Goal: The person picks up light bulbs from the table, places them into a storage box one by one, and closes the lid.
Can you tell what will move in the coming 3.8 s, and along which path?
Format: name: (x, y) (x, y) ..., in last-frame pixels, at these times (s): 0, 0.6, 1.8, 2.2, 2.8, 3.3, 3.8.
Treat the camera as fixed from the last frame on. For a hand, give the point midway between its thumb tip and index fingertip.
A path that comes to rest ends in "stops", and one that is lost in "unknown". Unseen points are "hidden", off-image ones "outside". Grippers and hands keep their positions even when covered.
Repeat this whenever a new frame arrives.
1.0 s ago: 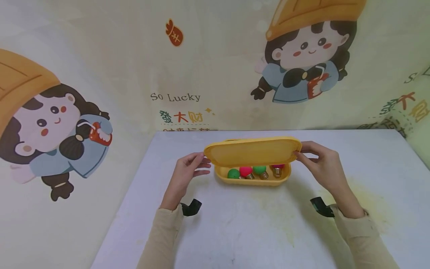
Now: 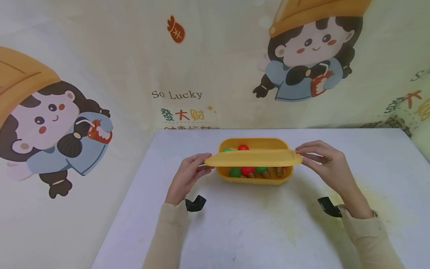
left hand: (209, 156) (211, 156) (215, 156) (216, 156) stops
right hand: (301, 158) (300, 157) (295, 153) (294, 153) (293, 154) stops

